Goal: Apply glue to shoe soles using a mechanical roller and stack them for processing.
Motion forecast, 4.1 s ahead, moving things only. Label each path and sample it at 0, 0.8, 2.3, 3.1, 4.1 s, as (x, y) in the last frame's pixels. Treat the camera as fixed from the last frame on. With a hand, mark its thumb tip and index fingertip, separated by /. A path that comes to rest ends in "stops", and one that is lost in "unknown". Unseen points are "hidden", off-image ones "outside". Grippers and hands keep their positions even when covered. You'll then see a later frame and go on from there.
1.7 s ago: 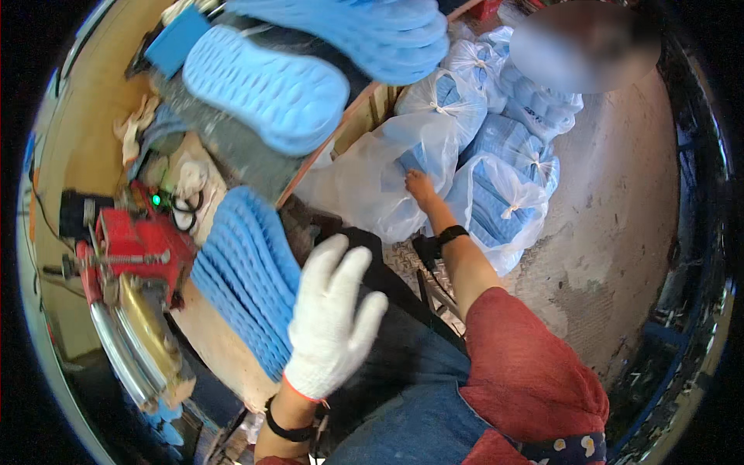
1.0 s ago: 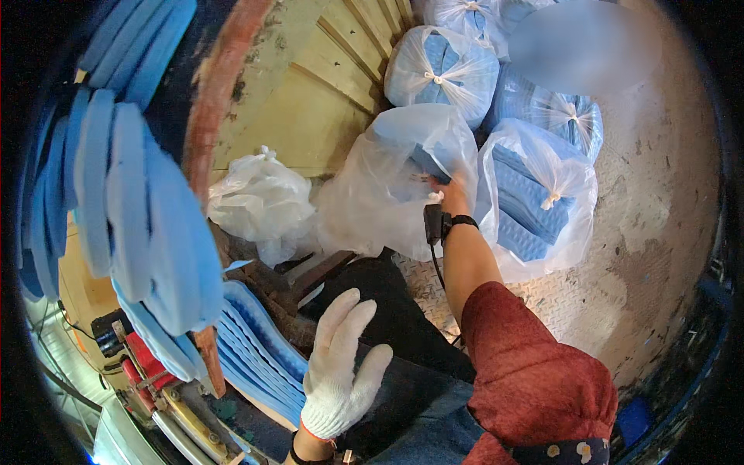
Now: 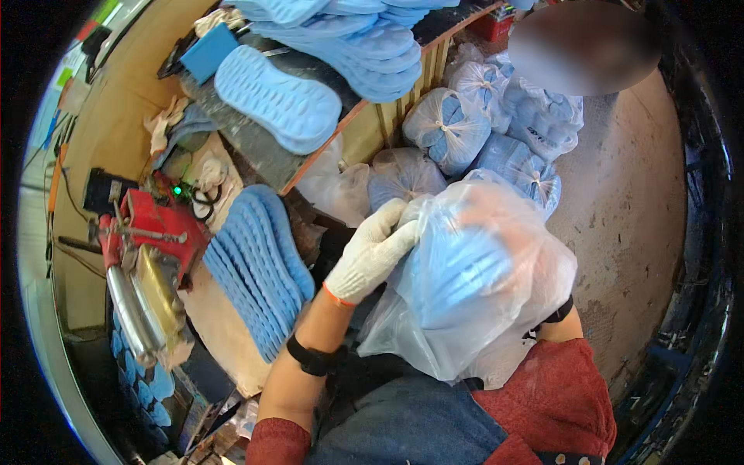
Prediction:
clear plastic bag: (471, 285) (438, 330) (419, 215) (288, 112) (336, 200)
stack of blue shoe soles: (459, 267) (543, 387) (221, 390) (259, 381) (231, 339)
left hand: (404, 224)/(399, 204) (381, 347)/(387, 333) (200, 391)/(203, 373) (218, 354)/(208, 356) (220, 307)/(216, 311)
right hand: (480, 262)/(487, 210) outside/(455, 90) (421, 212)/(421, 200) (322, 122)/(319, 125) (250, 275)/(250, 222)

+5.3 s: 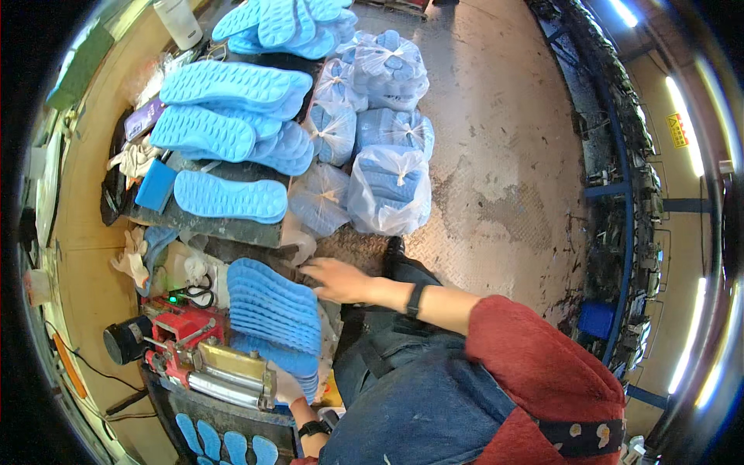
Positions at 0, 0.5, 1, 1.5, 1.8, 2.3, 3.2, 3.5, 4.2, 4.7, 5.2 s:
stack of blue shoe soles: (281, 360) (279, 383) stops
tied bag of blue soles with black writing: (391, 70) (391, 70) (391, 70) (391, 70) (378, 69) (393, 66) (395, 119) (396, 119) (400, 115) (398, 114) (392, 120)
tied bag of blue soles: hidden hidden (367, 33) (367, 33) (367, 33) (367, 33) (368, 30) (368, 28) (307, 180) (308, 195) (308, 195)
left hand: (273, 365)/(265, 369) (350, 347)/(327, 344) (434, 246)/(415, 243) (404, 64)/(399, 71) (385, 64)/(380, 70) (411, 68)/(409, 66) (406, 97)/(402, 101) (420, 95)/(410, 98) (414, 92)/(408, 95) (419, 91)/(409, 91) (549, 129)/(548, 145)
right hand: (318, 293)/(305, 268) (515, 216)/(514, 215) (523, 128)/(519, 127) (476, 70)/(471, 71) (450, 47)/(445, 49) (374, 43)/(370, 45) (361, 14)/(364, 14) (359, 5)/(361, 3) (303, 153)/(299, 151) (341, 90)/(335, 92) (426, 41)/(422, 43)

